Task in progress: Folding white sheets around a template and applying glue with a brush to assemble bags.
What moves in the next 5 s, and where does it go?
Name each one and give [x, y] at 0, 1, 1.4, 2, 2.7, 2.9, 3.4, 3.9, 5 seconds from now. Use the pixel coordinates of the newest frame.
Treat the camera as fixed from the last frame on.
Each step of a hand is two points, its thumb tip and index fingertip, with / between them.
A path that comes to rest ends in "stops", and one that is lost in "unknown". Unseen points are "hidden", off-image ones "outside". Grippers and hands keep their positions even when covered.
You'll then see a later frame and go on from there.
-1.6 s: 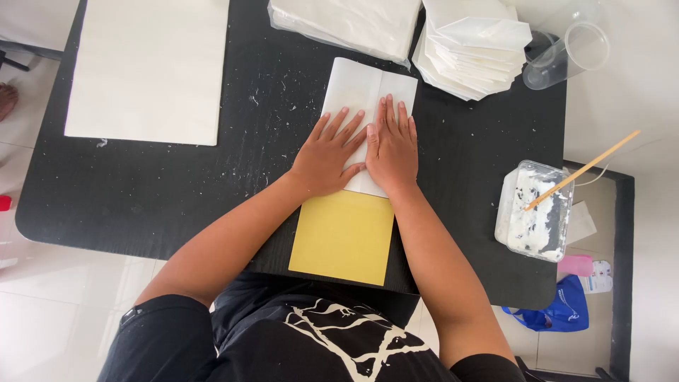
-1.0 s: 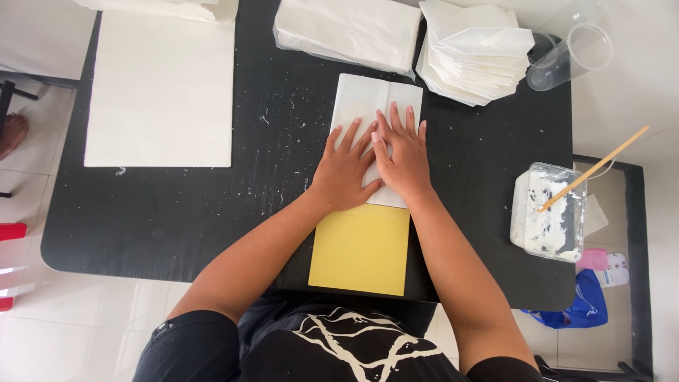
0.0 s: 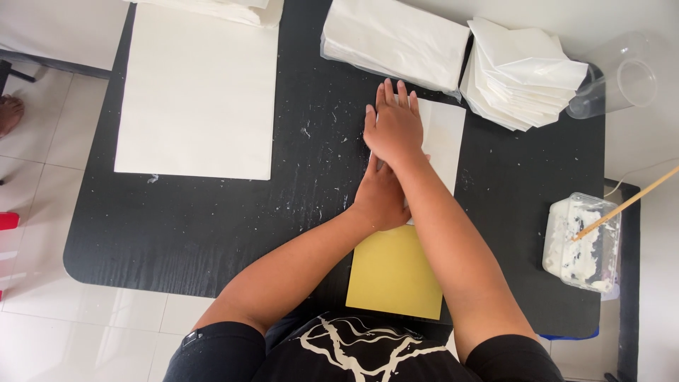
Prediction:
white paper sheet: [418, 159] [417, 160] [414, 160] [435, 166] [487, 191] [484, 189] [484, 190] [484, 191] [489, 189]
yellow cardboard template: [398, 244] [398, 244] [398, 240] [416, 241] [463, 263] [459, 264] [459, 256] stops
left hand: [425, 202]/[417, 168] [426, 203]/[420, 165] [428, 201]/[430, 154] [447, 204]/[447, 160] [500, 231]/[495, 189] [481, 215]/[492, 184] [496, 218]/[492, 167] [472, 214]/[475, 170] [443, 277]/[442, 232]
right hand: [369, 108]/[380, 91] [378, 111]/[399, 88] [438, 297]/[457, 334] [459, 312]/[451, 313] [519, 279]/[517, 263] [487, 255]/[502, 228] [480, 255]/[479, 232] [482, 254]/[479, 232] [487, 251]/[481, 228]

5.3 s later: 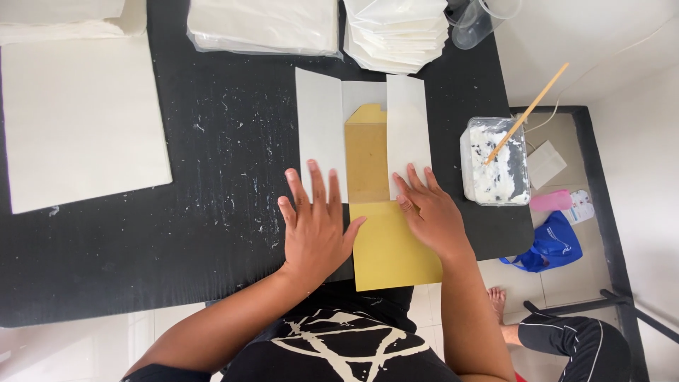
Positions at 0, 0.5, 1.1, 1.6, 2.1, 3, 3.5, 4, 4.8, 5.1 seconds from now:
long wooden glue brush: [525, 115] [525, 115] [526, 115] [613, 140] [594, 197] [577, 188] [571, 179] [591, 186] [594, 187] [489, 122]
left hand: [365, 217]/[330, 173] [397, 212]/[398, 174] [395, 205]/[392, 172] [395, 204]/[394, 171] [394, 207]/[392, 174] [394, 206]/[392, 174] [391, 205]/[390, 173] [391, 205]/[390, 173] [393, 208]/[388, 172] [399, 219]/[390, 172]
right hand: [399, 194]/[393, 176] [400, 178]/[407, 177] [534, 98]/[545, 112] [622, 133]/[600, 139] [598, 194]/[580, 191] [557, 177]/[551, 168] [551, 168]/[544, 163] [576, 175]/[568, 169] [602, 177]/[592, 173] [487, 110]/[487, 114]

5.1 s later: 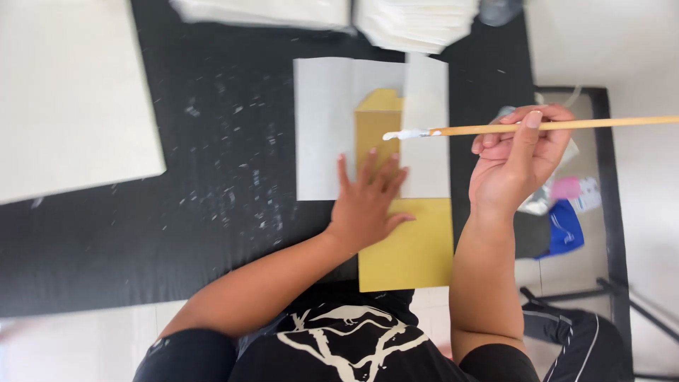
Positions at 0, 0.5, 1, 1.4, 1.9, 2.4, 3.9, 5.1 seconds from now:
long wooden glue brush: [534, 126] [399, 123] [400, 133] [399, 137] [400, 136] [399, 138] [388, 148] [383, 140]
left hand: [414, 219]/[406, 168] [410, 219]/[399, 172] [408, 219]/[398, 172] [407, 219]/[397, 172] [408, 220]/[397, 171] [408, 221]/[396, 172] stops
right hand: [534, 114]/[532, 118] [386, 119]/[389, 114] [386, 131]/[390, 125] [383, 137]/[387, 130] [386, 137]/[389, 127] [382, 139]/[385, 129] [367, 156]/[369, 143] [363, 142]/[367, 134]

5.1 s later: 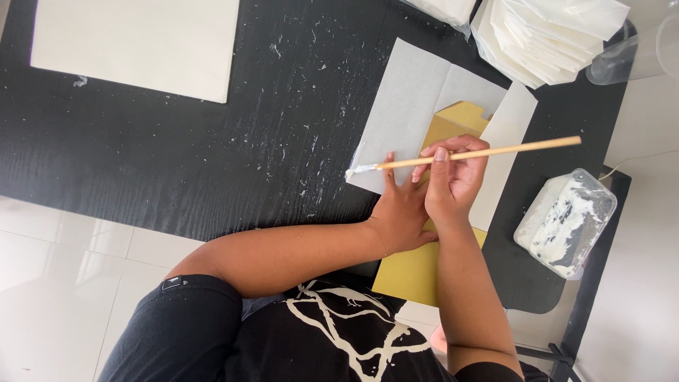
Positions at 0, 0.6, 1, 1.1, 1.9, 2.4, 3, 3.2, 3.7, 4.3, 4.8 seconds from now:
long wooden glue brush: [465, 156] [469, 163] [477, 150] [467, 143] [484, 105] [486, 106] [482, 112] [490, 113] [480, 133] [482, 132] [487, 134]
right hand: [443, 151]/[450, 144] [448, 157]/[455, 151] [443, 148]/[456, 140] [433, 142]/[445, 133] [447, 107]/[453, 95] [454, 107]/[460, 92] [450, 111]/[459, 93] [456, 112]/[469, 92] [460, 131]/[468, 132] [462, 128]/[470, 131] [467, 131]/[475, 131]

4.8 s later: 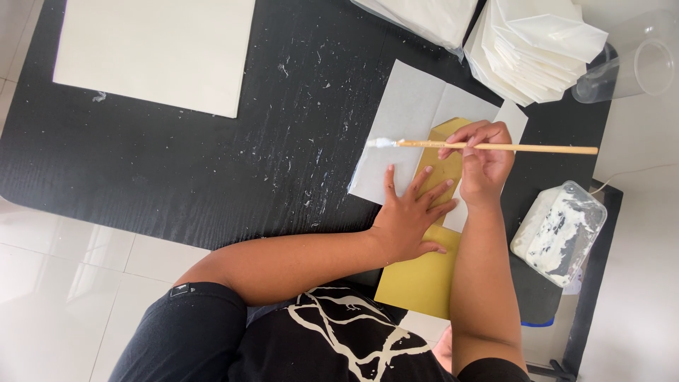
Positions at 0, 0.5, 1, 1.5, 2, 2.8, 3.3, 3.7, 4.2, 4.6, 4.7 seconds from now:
long wooden glue brush: [482, 146] [478, 144] [482, 133] [482, 133] [475, 150] [482, 144] [597, 183] [656, 305] [668, 319] [666, 300] [673, 307]
left hand: [446, 251]/[454, 204] [445, 252]/[452, 205] [446, 251]/[452, 205] [447, 251]/[452, 205] [449, 253]/[454, 206] [447, 251]/[452, 205] [445, 251]/[456, 200] [444, 250]/[460, 199] [447, 248]/[470, 201] [448, 248]/[458, 202] [448, 248]/[459, 201]
right hand: [464, 144]/[471, 144] [458, 139]/[464, 142] [468, 128]/[469, 126] [467, 125]/[470, 123] [455, 145]/[457, 143] [463, 137]/[471, 130] [607, 175]/[611, 170] outside [643, 292]/[643, 289] [645, 275]/[646, 272] [655, 280]/[656, 276]

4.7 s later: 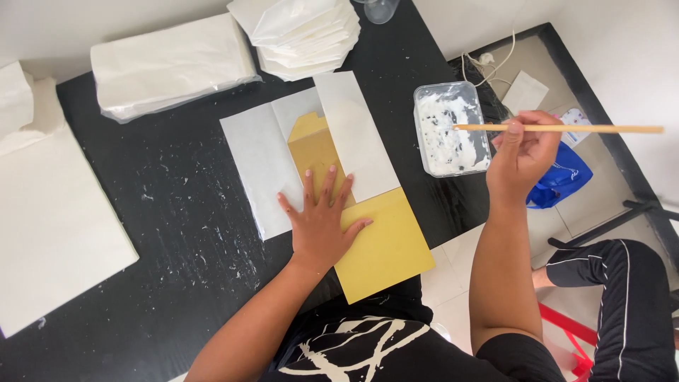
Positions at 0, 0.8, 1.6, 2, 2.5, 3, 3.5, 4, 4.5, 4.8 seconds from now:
long wooden glue brush: [553, 128] [533, 116] [547, 114] [424, 63] [256, 62] [256, 80] [255, 87] [256, 83] [264, 80] [264, 78]
right hand: [520, 120]/[524, 113] [496, 111]/[502, 104] [544, 102]/[540, 104] [439, 39]/[445, 31] [232, 83]/[240, 78] [241, 101]/[239, 94] [238, 109]/[238, 103] [240, 102]/[238, 95] [248, 93]/[245, 83] [246, 90]/[244, 81]

